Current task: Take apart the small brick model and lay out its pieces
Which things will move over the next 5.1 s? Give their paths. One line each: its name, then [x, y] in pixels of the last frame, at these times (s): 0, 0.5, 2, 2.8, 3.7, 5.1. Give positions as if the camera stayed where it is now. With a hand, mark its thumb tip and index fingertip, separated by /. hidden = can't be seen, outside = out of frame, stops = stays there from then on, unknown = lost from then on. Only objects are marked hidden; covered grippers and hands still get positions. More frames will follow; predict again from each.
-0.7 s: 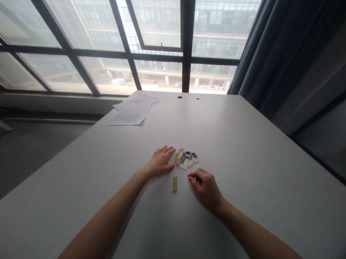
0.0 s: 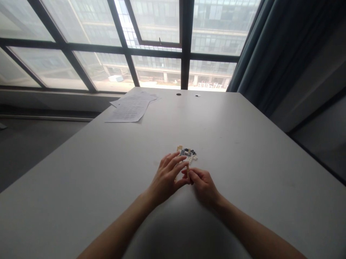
long tan plate: [188, 173] [187, 172] [182, 179] stops
narrow tan plate: [178, 154] [178, 154] [178, 154] [178, 154] [178, 154] [190, 168]
left hand: [190, 179]/[189, 165] [189, 180]/[189, 165] [173, 187]/[176, 176] [173, 186]/[178, 182] [171, 166]/[173, 159] [189, 175]/[190, 162]
right hand: [190, 170]/[183, 176] [186, 175]/[186, 178] [188, 182]/[182, 176] [183, 187]/[179, 176] [189, 174]/[187, 166] [191, 171]/[191, 174]

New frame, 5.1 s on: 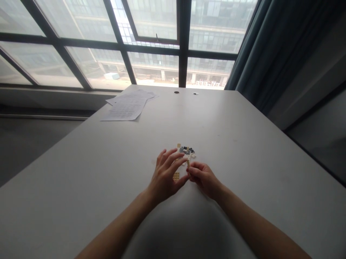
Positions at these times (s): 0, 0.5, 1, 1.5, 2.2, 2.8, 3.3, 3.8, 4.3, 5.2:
narrow tan plate: [188, 166] [187, 166] [185, 165] [184, 173] [181, 179] stops
left hand: [187, 173]/[187, 161] [187, 171]/[186, 160] [183, 167]/[183, 162] [182, 166]/[177, 166] [176, 189]/[177, 173] [176, 187]/[177, 173] [177, 184]/[176, 169] [171, 148]/[179, 143] [167, 151]/[175, 147] [176, 186]/[177, 169]
right hand: [189, 170]/[188, 172] [190, 169]/[188, 165] [185, 173]/[187, 166] [186, 180]/[181, 164] [182, 188]/[180, 171] [181, 187]/[180, 173] [182, 181]/[181, 170] [187, 173]/[185, 167] [189, 171]/[187, 166] [180, 188]/[181, 169]

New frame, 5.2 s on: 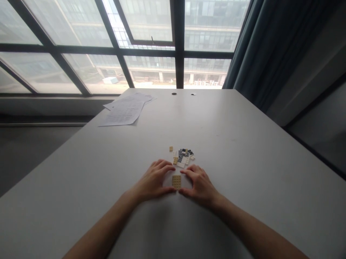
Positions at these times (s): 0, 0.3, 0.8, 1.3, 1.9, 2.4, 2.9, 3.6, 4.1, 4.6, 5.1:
small square tan plate: [171, 149] [171, 149] [171, 149] [171, 149] [171, 149] [171, 149] [171, 149] [171, 149] [174, 150] [177, 152] [183, 171]
left hand: [176, 189]/[176, 172] [177, 190]/[177, 175] [174, 183]/[176, 167] [179, 161]/[179, 146] [173, 158]/[172, 152] [173, 158]/[176, 153] [172, 155]/[173, 152] [169, 155]/[172, 152] [174, 149]/[178, 144] [174, 155]/[176, 151] [184, 175]/[184, 167]
right hand: [180, 191]/[180, 172] [179, 189]/[179, 174] [182, 182]/[182, 164] [179, 161]/[184, 146] [190, 159]/[191, 146] [192, 166]/[188, 159] [190, 167]/[187, 159] [191, 166]/[190, 159] [191, 166]/[190, 159] [196, 162]/[193, 158] [186, 175]/[186, 173]

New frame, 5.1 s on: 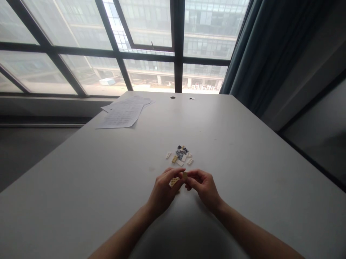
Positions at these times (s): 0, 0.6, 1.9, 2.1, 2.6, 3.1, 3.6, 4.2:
left hand: [183, 179]/[184, 171] [184, 181]/[186, 180] [179, 194]/[182, 175] [179, 196]/[181, 175] [177, 191]/[180, 176] [179, 194]/[181, 176] [179, 192]/[182, 177] [181, 193]/[183, 177]
right hand: [186, 179]/[186, 177] [187, 182]/[186, 181] [187, 183]/[186, 177] [186, 186]/[185, 176] [184, 192]/[180, 183] [189, 181]/[187, 173] [187, 183]/[185, 178] [191, 173]/[189, 166]

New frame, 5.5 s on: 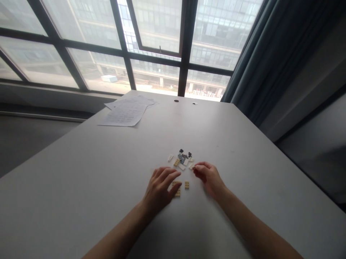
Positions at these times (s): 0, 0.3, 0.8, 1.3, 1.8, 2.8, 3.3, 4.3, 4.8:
tiny tan plate: [194, 168] [191, 184] [191, 185] [197, 182] [193, 183] stops
short tan brick: [177, 163] [177, 163] [177, 163] [177, 163] [177, 163] [177, 163] [177, 163] [195, 178] [194, 184]
left hand: [179, 182]/[181, 175] [188, 188]/[190, 184] [185, 187]/[190, 185] [184, 184]/[186, 181] [187, 190]/[189, 186] [187, 190]/[189, 186] [179, 173]/[179, 166] [194, 188]/[194, 183] [194, 188]/[191, 187]
right hand: [195, 165]/[194, 166] [194, 180]/[194, 183] [192, 184]/[192, 185] [199, 184]/[194, 180] [195, 186]/[193, 179] [192, 186]/[191, 181] [195, 183]/[193, 177] [195, 187]/[198, 173] [195, 187]/[195, 179]

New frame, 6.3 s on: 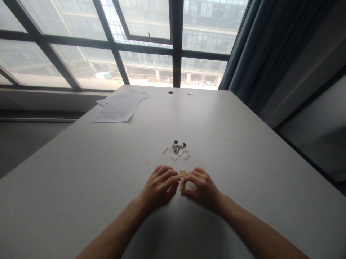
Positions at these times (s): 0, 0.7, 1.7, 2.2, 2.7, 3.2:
small gray plate: [175, 148] [175, 148] [175, 148] [186, 165] [188, 169] [187, 172]
left hand: [174, 183]/[180, 182] [173, 184]/[181, 185] [174, 150]/[174, 145] [184, 171]/[185, 168] [185, 173]/[186, 168] [189, 176]/[188, 169]
right hand: [181, 193]/[184, 184] [182, 190]/[180, 183] [188, 176]/[185, 173] [190, 176]/[186, 172] [190, 176]/[186, 170] [189, 176]/[190, 170]

